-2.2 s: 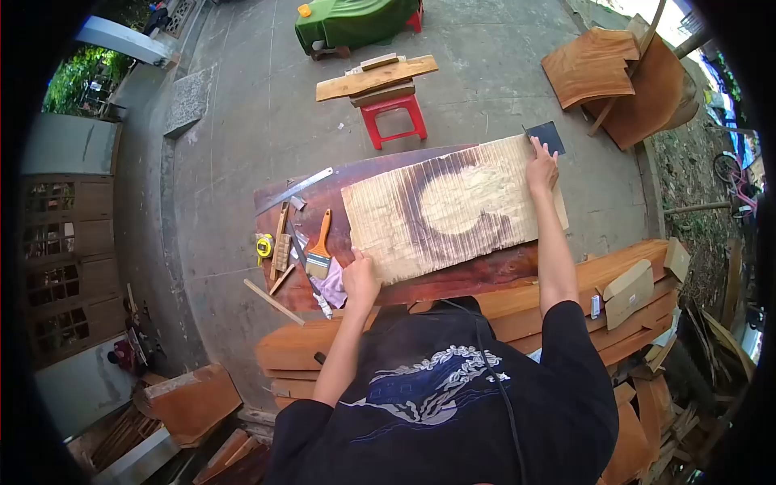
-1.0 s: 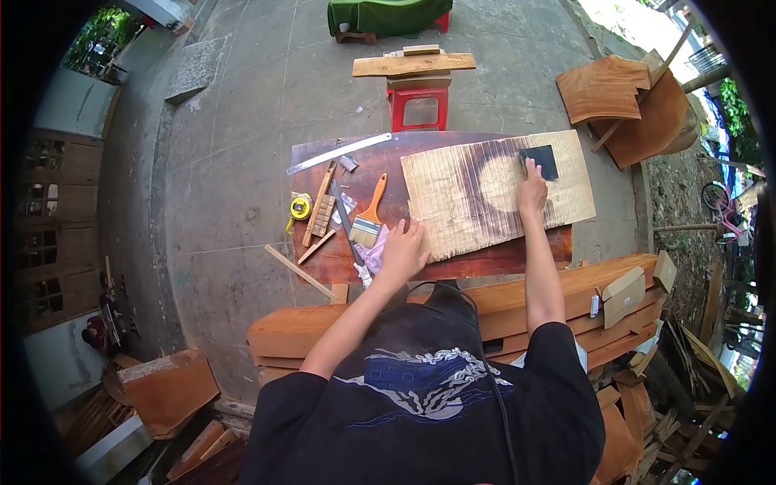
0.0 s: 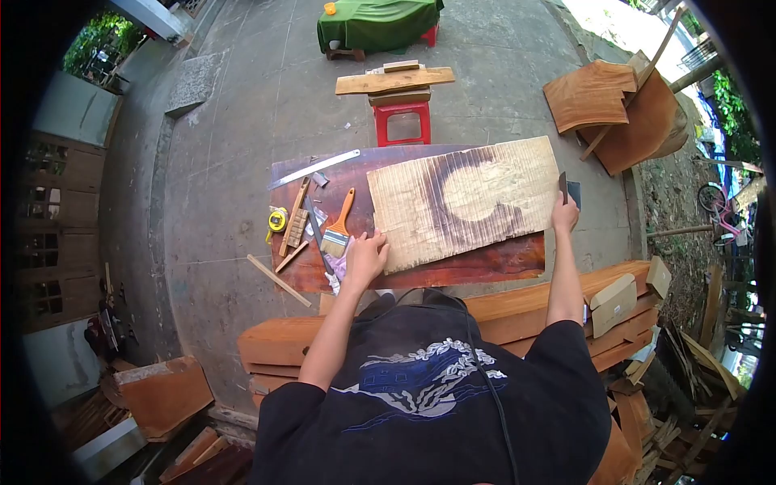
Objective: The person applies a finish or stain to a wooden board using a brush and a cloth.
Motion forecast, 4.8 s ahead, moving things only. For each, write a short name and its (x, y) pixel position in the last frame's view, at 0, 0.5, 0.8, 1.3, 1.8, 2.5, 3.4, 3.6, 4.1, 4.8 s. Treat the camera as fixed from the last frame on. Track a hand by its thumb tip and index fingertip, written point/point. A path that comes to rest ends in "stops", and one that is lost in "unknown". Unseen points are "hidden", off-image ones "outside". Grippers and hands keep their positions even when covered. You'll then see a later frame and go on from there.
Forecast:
dark sandpaper sheet: (570, 193) (386, 238) (368, 245) (320, 241) (316, 230) stops
orange-handled paintbrush: (339, 227) (339, 227) (339, 227) (339, 227) (339, 227) (343, 221) (405, 231) (444, 246) (517, 256) (511, 233)
left hand: (387, 249)/(383, 240) (399, 269)/(347, 222) (377, 272)/(335, 229) (331, 238)/(296, 215) (357, 274)/(348, 259) (357, 251)/(347, 234) (398, 241)/(400, 229) (427, 263)/(427, 245) (402, 263)/(393, 238) (395, 255)/(386, 234)
right hand: (558, 194)/(561, 189) (382, 252)/(385, 248) (396, 256)/(394, 240) (438, 255)/(441, 252) (431, 262)/(435, 265) (414, 261)/(419, 261) (422, 244)/(426, 229) (435, 246)/(431, 242) (528, 258)/(522, 256) (517, 237)/(513, 232)

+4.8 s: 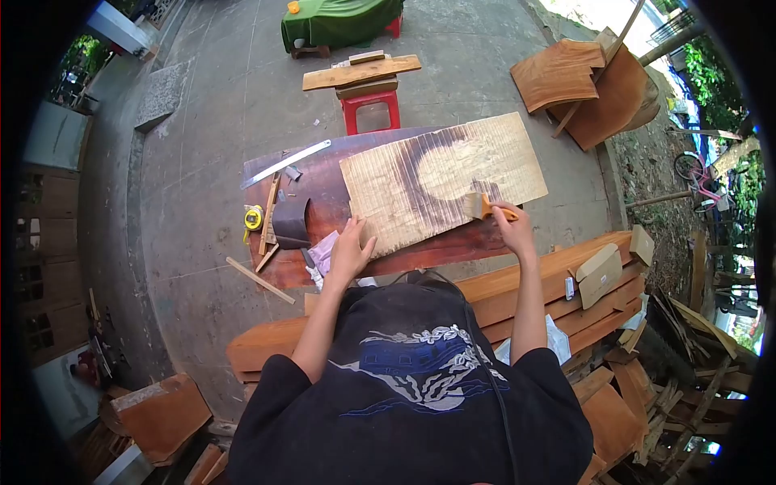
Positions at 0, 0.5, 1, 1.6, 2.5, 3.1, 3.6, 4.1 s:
orange-handled paintbrush: (489, 207) (381, 248) (407, 212) (405, 205) (498, 186) (517, 198) (497, 206) (484, 203)
left hand: (373, 240)/(363, 220) (330, 232)/(320, 220) (319, 241)/(310, 231) (335, 248)/(328, 236) (350, 249)/(343, 235) (368, 256)/(361, 240) (366, 250)/(362, 244) (363, 247)/(362, 245)
right hand: (495, 210)/(491, 206) (389, 249)/(383, 242) (404, 221)/(404, 214) (403, 213)/(404, 206) (504, 182)/(503, 183) (517, 195)/(519, 194) (496, 204)/(497, 203) (485, 206)/(486, 204)

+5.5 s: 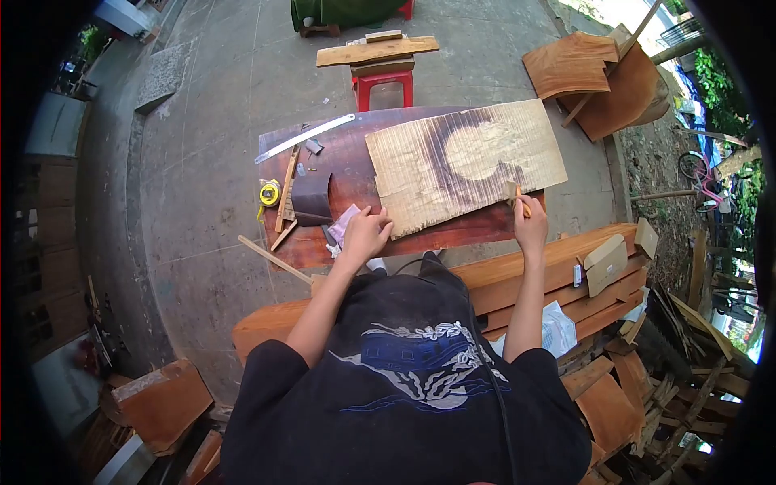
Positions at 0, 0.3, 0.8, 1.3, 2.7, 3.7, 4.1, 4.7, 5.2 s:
orange-handled paintbrush: (519, 198) (489, 205) (498, 196) (450, 193) (478, 174) (391, 182) (481, 125) (413, 133) (410, 116)
left hand: (390, 223)/(388, 221) (397, 221)/(392, 221) (402, 213)/(393, 218) (405, 222)/(398, 214) (344, 197)/(341, 189) (392, 220)/(378, 222) stops
right hand: (513, 202)/(511, 201) (497, 210)/(493, 208) (506, 198)/(501, 194) (451, 199)/(447, 192) (485, 169)/(483, 171) (397, 183)/(396, 180) (478, 123)/(478, 120) (409, 135)/(411, 131) (413, 120)/(407, 113)

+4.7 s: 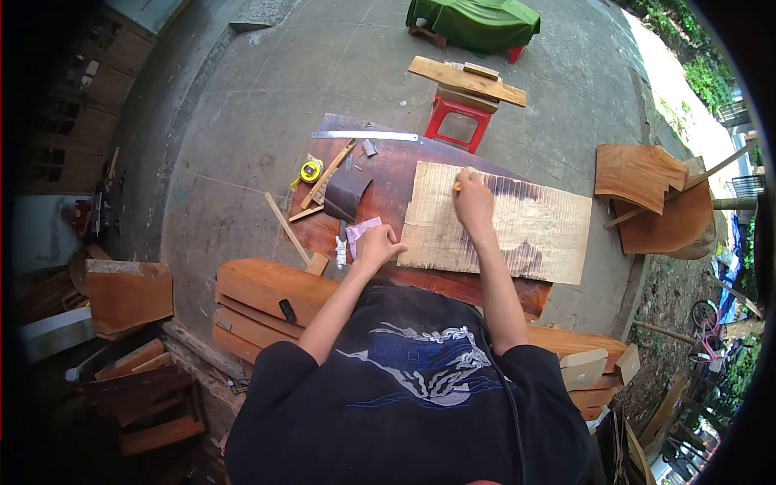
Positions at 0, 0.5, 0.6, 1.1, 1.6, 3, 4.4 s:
orange-handled paintbrush: (461, 182) (466, 165) (423, 168) (466, 192) (524, 188) (582, 245) (499, 270)
right hand: (457, 183)/(461, 179) (467, 170)/(465, 160) (434, 183)/(428, 175) (482, 187)/(479, 187) (523, 194)/(525, 183) (580, 235)/(576, 242) (503, 268)/(501, 273)

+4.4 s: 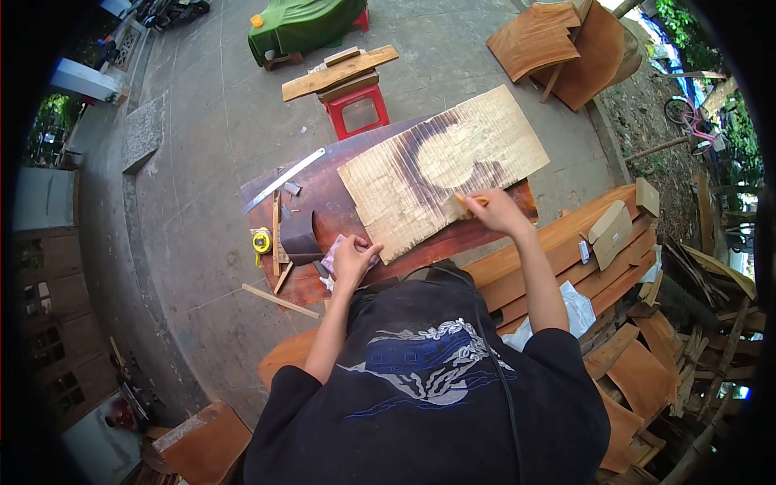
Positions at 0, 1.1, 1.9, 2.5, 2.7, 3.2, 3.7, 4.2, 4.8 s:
orange-handled paintbrush: (467, 204) (516, 205) (503, 231) (500, 211) (555, 164) (492, 169) (411, 209) (361, 182) (457, 130)
right hand: (468, 200)/(471, 205) (524, 205)/(516, 205) (511, 230)/(507, 229) (500, 211)/(497, 213) (544, 166)/(543, 164) (499, 170)/(493, 172) (418, 211)/(412, 209) (369, 191)/(370, 188) (457, 137)/(461, 136)

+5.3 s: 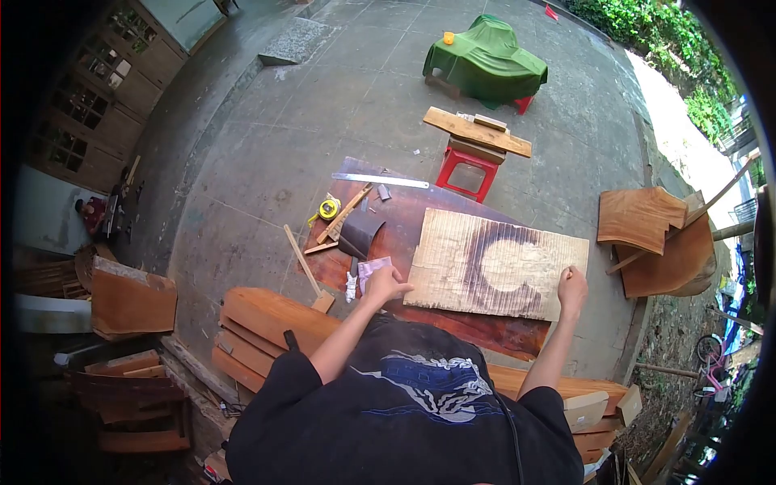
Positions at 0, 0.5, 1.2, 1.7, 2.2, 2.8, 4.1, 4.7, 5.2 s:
pale wooden board with a dark ring mark: (498, 266) (498, 266) (499, 269) (503, 281) (509, 254) (508, 256) (498, 266) stops
orange-handled paintbrush: (569, 273) (578, 298) (583, 320) (612, 338) (619, 286) (604, 315) (591, 289) (564, 272) (517, 255)
left hand: (410, 289)/(396, 282) (411, 289)/(399, 288) (426, 290)/(400, 280) (415, 261)/(390, 257) (429, 231)/(406, 201) (430, 225)/(420, 204) (432, 262)/(412, 235) (425, 284)/(416, 250) (427, 282)/(416, 252)
right hand: (567, 268)/(567, 274) (583, 293)/(580, 295) (584, 312)/(582, 313) (622, 339)/(613, 336) (624, 297)/(619, 287) (606, 304)/(598, 298) (589, 283)/(592, 284) (568, 270)/(565, 273) (519, 262)/(515, 259)

